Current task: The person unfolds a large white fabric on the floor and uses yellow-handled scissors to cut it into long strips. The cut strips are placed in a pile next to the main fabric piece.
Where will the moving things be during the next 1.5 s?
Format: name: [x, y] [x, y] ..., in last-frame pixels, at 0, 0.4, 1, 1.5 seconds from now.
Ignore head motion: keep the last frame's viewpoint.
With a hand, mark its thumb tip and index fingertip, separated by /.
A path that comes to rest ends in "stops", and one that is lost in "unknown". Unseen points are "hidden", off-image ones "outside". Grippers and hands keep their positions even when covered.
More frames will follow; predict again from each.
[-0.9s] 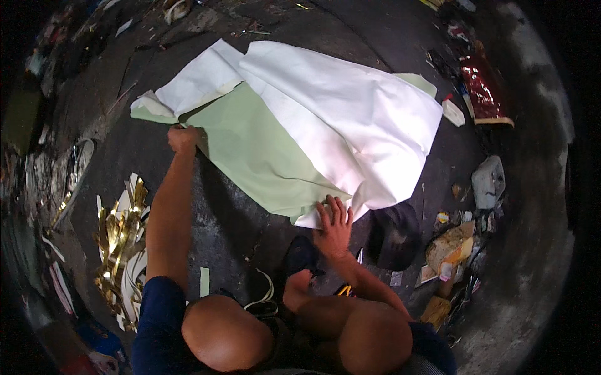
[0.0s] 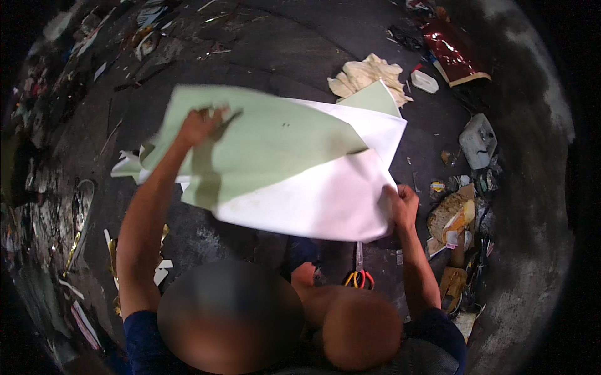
large white fabric with pale green backing: [286, 159] [287, 164] [213, 170] [221, 164]
left hand: [223, 114]/[215, 110] [283, 245]/[284, 202] [217, 209]/[221, 213] [228, 201]/[230, 208]
right hand: [389, 187]/[391, 194] [382, 169]/[386, 169] [200, 157]/[195, 127] [257, 120]/[287, 99]

